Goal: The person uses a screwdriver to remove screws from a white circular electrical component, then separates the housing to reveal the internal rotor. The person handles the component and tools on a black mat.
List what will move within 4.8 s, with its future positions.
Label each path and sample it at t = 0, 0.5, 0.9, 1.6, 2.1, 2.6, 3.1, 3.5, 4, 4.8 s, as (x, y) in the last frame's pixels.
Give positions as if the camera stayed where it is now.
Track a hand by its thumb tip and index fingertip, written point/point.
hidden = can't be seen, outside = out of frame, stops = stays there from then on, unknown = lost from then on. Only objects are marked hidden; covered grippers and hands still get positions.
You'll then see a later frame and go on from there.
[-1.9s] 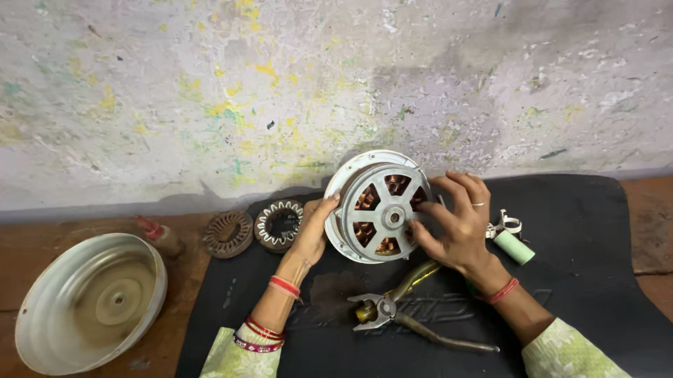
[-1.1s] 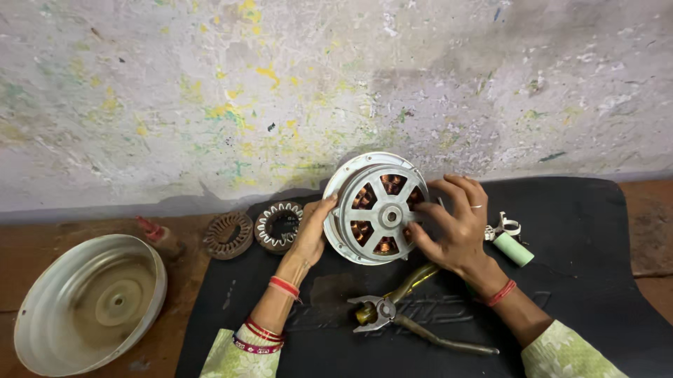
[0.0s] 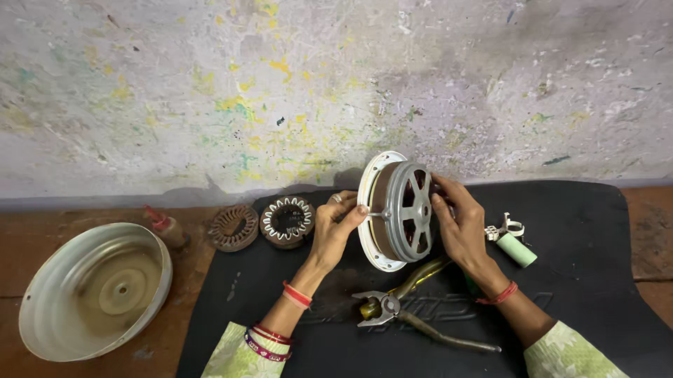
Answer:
white circular fan motor assembly: (395, 211) (395, 209) (400, 207) (403, 205) (402, 220) (406, 219) (384, 192) (380, 186) (384, 186) (391, 195)
left hand: (365, 210)/(371, 208) (368, 209)/(370, 204) (385, 215)/(380, 197) (380, 215)/(368, 209) (394, 244)/(367, 177) (402, 243)/(385, 201) (373, 203)/(353, 175) (364, 181)/(348, 162) (368, 193)/(343, 166) (381, 201)/(360, 167)
right hand: (435, 196)/(435, 175) (400, 242)/(426, 180) (401, 229)/(411, 198) (434, 211)/(430, 188) (423, 219)/(433, 198) (468, 178)/(446, 175) (423, 199)/(423, 174) (414, 194)/(415, 181) (420, 195)/(421, 176) (420, 197)/(421, 181)

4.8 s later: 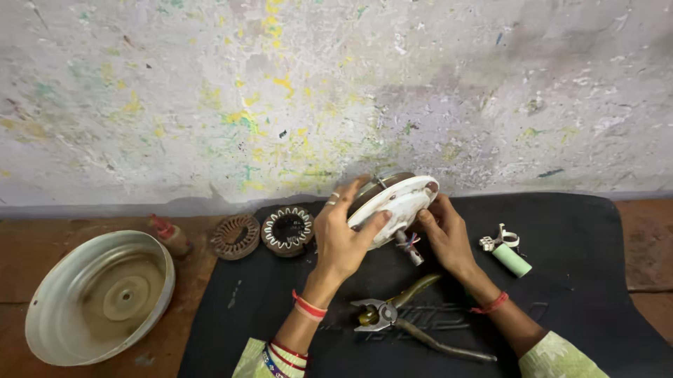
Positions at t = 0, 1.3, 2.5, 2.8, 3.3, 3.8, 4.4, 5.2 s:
white circular fan motor assembly: (392, 207) (388, 207) (390, 210) (390, 210) (388, 210) (393, 213) (395, 209) (410, 205)
green-handled screwdriver: hidden (467, 252) (455, 248) (452, 249) (455, 248) (458, 246) (456, 233) (484, 253)
left hand: (383, 212)/(362, 180) (385, 208)/(375, 167) (400, 207)/(395, 160) (398, 206)/(394, 164) (395, 215)/(400, 171) (399, 218)/(407, 176) (401, 218)/(406, 170) (415, 218)/(405, 167)
right hand: (421, 210)/(421, 195) (470, 252)/(476, 246) (455, 261)/(453, 238) (452, 262)/(450, 239) (473, 247)/(443, 228) (463, 253)/(448, 227) (473, 258)/(462, 223) (497, 247)/(479, 241)

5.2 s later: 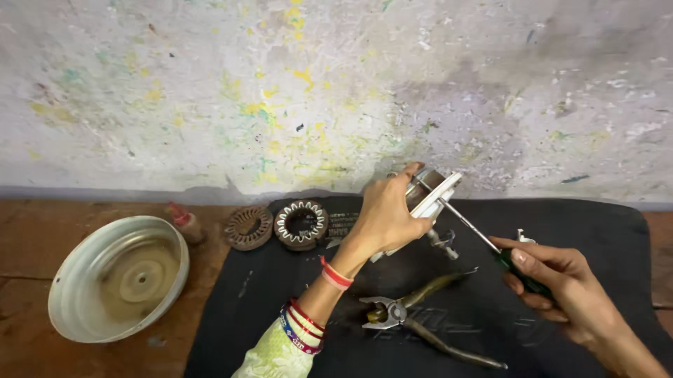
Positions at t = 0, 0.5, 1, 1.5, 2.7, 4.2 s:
white circular fan motor assembly: (424, 203) (427, 200) (433, 201) (409, 207) (400, 201) (393, 201)
green-handled screwdriver: (500, 253) (488, 242) (506, 253) (483, 279) (505, 293) (505, 293)
left hand: (429, 216)/(420, 164) (424, 218)/(414, 161) (430, 223)/(427, 166) (418, 213)/(417, 163) (407, 196)/(398, 155) (414, 196)/(375, 155)
right hand: (512, 248)/(493, 241) (504, 273)/(499, 242) (512, 268)/(516, 239) (479, 289)/(491, 269) (451, 205)/(436, 216) (428, 211)/(438, 201)

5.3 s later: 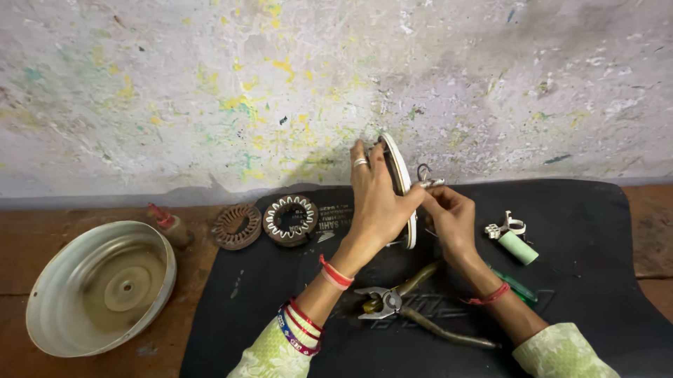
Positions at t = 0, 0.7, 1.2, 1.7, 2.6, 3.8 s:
white circular fan motor assembly: (393, 187) (396, 187) (399, 187) (401, 188) (413, 194) (409, 180)
left hand: (420, 185)/(377, 141) (423, 188)/(379, 143) (427, 188)/(379, 144) (429, 190)/(382, 145) (375, 154)/(374, 129) (379, 171)/(365, 148)
right hand: (423, 191)/(419, 201) (423, 192)/(420, 200) (429, 191)/(423, 203) (432, 190)/(423, 202) (430, 204)/(437, 176) (428, 200)/(457, 159)

